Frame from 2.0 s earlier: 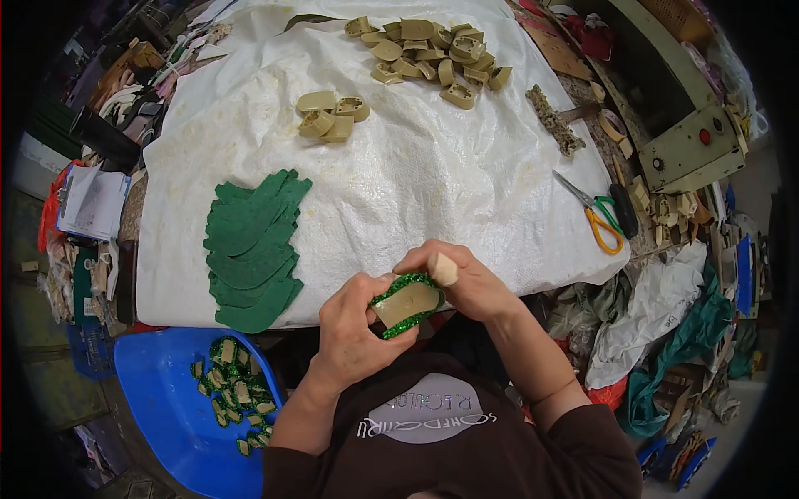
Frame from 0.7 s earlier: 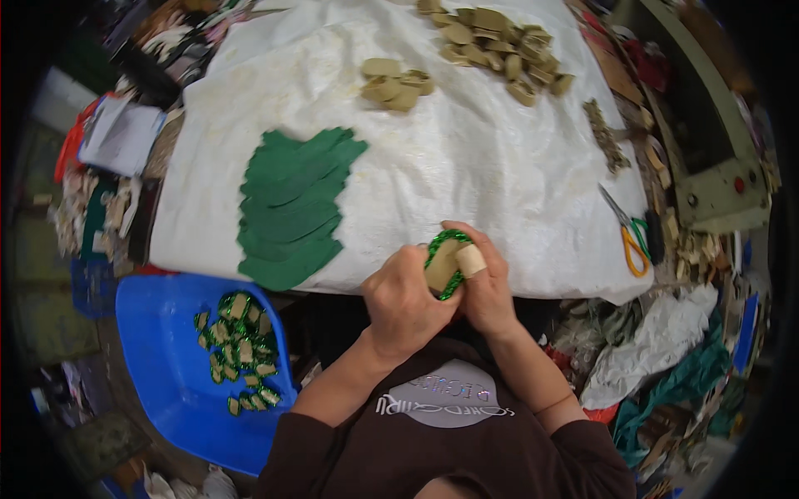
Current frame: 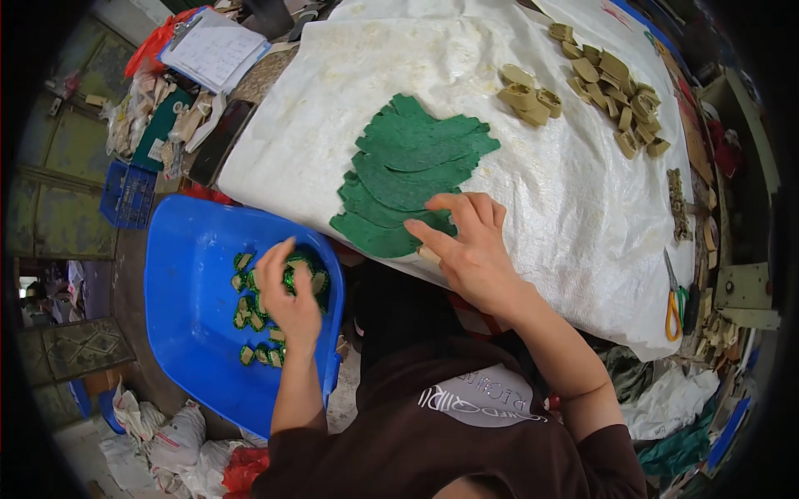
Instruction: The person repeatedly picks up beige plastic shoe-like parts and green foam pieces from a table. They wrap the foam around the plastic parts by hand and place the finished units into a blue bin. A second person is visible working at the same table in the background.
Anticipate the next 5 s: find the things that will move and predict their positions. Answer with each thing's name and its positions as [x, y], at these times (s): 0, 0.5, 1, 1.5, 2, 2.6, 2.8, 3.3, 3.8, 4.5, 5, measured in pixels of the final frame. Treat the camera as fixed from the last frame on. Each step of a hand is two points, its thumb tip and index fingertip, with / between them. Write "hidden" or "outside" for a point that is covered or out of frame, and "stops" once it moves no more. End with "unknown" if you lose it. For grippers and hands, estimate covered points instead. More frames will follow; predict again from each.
curved green foam strip: [406, 190] [465, 213] [506, 227] [542, 236] [545, 237] [523, 227] [514, 220] [573, 151] [551, 134] [605, 140] [608, 179]
beige plastic heel block: hidden hidden hidden hidden hidden [622, 156] [585, 207] [614, 198] [639, 191] [636, 257] [612, 258]
beige plastic heel block: hidden hidden hidden hidden hidden [620, 130] [585, 186] [606, 231] stops
beige plastic heel block: hidden hidden hidden hidden hidden [581, 131] [555, 191] stops
beige plastic heel block: hidden hidden hidden hidden hidden [605, 171] [593, 232] stops
left hand: [303, 266]/[287, 240] [364, 239]/[366, 195] [502, 229]/[518, 212] [530, 242]/[547, 224] [534, 246]/[550, 219] [517, 235]/[527, 216] [501, 224]/[520, 210] [576, 154]/[581, 143] [549, 134]/[554, 119] [602, 134]/[614, 126] [610, 178]/[621, 166]
right hand: [440, 250]/[417, 229] [516, 238]/[517, 227] [566, 168]/[566, 134] [522, 116]/[517, 83] [547, 73]/[548, 65] [636, 136]/[613, 134] [590, 197]/[587, 187] [599, 229]/[598, 188] [635, 204]/[642, 183] [641, 256]/[641, 238] [617, 278]/[618, 242]

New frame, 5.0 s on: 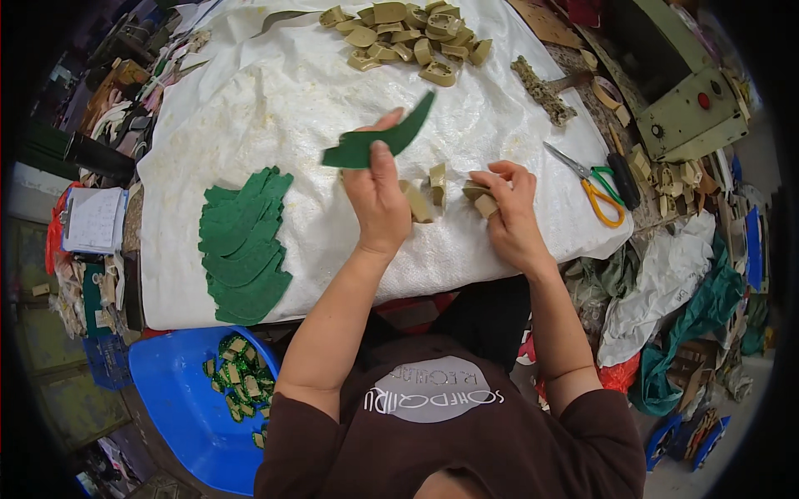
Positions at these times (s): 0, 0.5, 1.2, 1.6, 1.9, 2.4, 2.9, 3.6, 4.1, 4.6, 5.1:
curved green foam strip: [385, 140] [344, 250] [349, 284] [353, 268] [367, 267] [373, 263] [381, 263] [394, 263] [395, 280] [410, 287] [388, 276]
beige plastic heel block: [481, 195] [453, 237] [389, 293] [373, 284] [368, 279] [386, 265] [383, 278] [379, 299] [398, 295] [402, 305] [380, 285]
left hand: [378, 140]/[400, 113] [320, 252]/[345, 227] [348, 294]/[372, 258] [336, 298]/[348, 255] [342, 287]/[350, 270] [366, 290]/[361, 260] [386, 298]/[373, 295] [388, 317]/[366, 311] [389, 308]/[386, 318] [396, 309]/[384, 313] [379, 290]/[366, 287]
right hand: [501, 209]/[475, 176] [459, 247]/[468, 212] [400, 288]/[395, 277] [389, 286]/[373, 272] [402, 292]/[381, 280] [417, 276]/[393, 260] [413, 311]/[385, 300] [421, 258]/[403, 243] [424, 294]/[398, 276] [413, 297]/[396, 266] [414, 267]/[395, 229]

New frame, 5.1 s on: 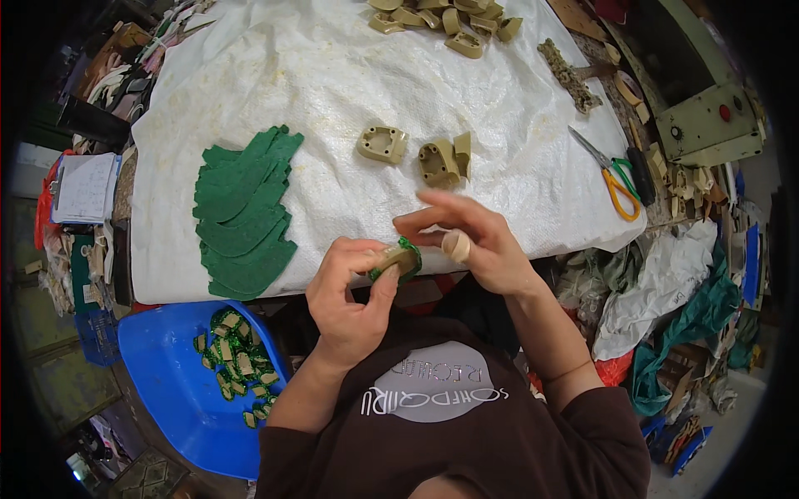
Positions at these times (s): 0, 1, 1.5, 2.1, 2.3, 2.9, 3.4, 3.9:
curved green foam strip: [406, 251] [404, 242] [388, 244] [397, 250] [389, 244] [400, 243] [417, 269] [418, 266]
beige plastic heel block: [397, 261] [411, 260] [399, 264] [405, 272] [398, 265] [402, 250] [421, 272] [419, 267]
left hand: [394, 266]/[381, 262] [412, 291]/[420, 276] [385, 264]/[380, 215] [383, 267]/[373, 202] [380, 255]/[373, 204] [431, 300]/[366, 198] [411, 290]/[414, 238] [433, 279]/[399, 250]
right hand: [436, 242]/[416, 200] [426, 287]/[411, 210] [404, 295]/[403, 231] [412, 271]/[381, 243] [418, 274]/[384, 233] [405, 268]/[400, 221] [431, 237]/[426, 245] [448, 234]/[421, 231]

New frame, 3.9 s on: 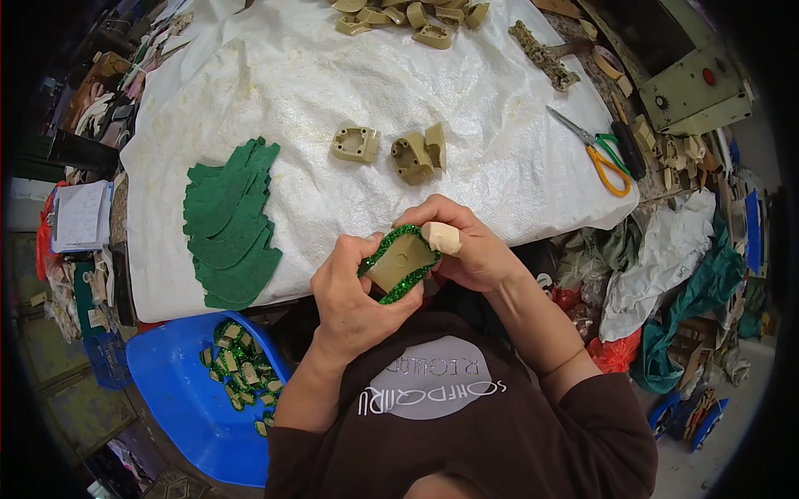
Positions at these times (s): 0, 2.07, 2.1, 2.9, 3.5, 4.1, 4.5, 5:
curved green foam strip: hidden [237, 208] [237, 208] [285, 191] [390, 191] [339, 202] [333, 230] [343, 240]
beige plastic heel block: [436, 145] [436, 145] [436, 145] [436, 145] [440, 151] [496, 148] [381, 251] [379, 250]
left hand: [417, 274]/[378, 248] [262, 299]/[246, 285] [265, 300]/[248, 286] [277, 303]/[242, 276] [384, 183]/[407, 154] [321, 202]/[351, 169] [328, 246]/[357, 210] [337, 258]/[362, 219]
right hand: [425, 228]/[398, 228] [265, 236]/[253, 236] [267, 234]/[255, 236] [330, 218]/[313, 197] [455, 170]/[431, 144] [510, 167]/[498, 132] [391, 247]/[388, 233] [385, 259]/[370, 234]

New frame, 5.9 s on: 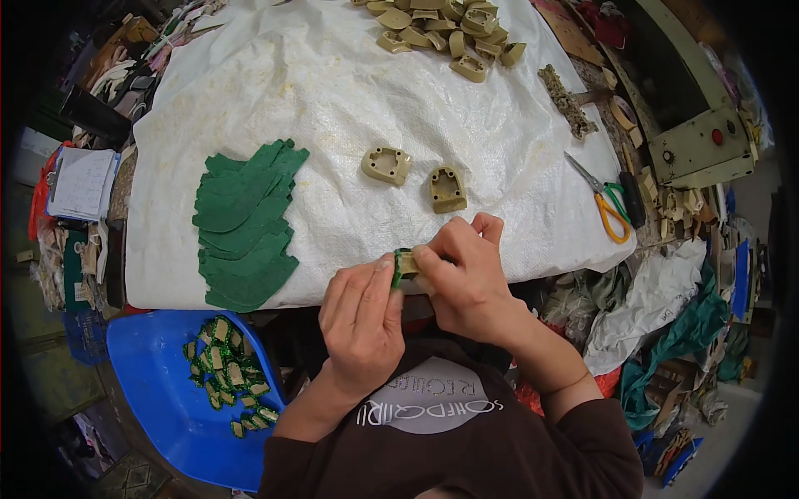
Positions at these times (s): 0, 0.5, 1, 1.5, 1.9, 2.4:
curved green foam strip: [398, 263] [385, 246] [371, 229] [422, 266] [407, 261] [419, 278]
beige plastic heel block: [408, 264] [384, 262] [359, 259] [414, 283] [415, 273] [415, 293]
left hand: [395, 282]/[396, 263] [414, 291]/[398, 285] [356, 284]/[362, 279] [405, 301]/[407, 301] [418, 296]/[416, 303] [405, 303]/[407, 307]
right hand: [428, 283]/[412, 258] [436, 300]/[407, 285] [425, 298]/[429, 251] [464, 256]/[436, 259] [450, 279]/[415, 254] [423, 300]/[403, 250]

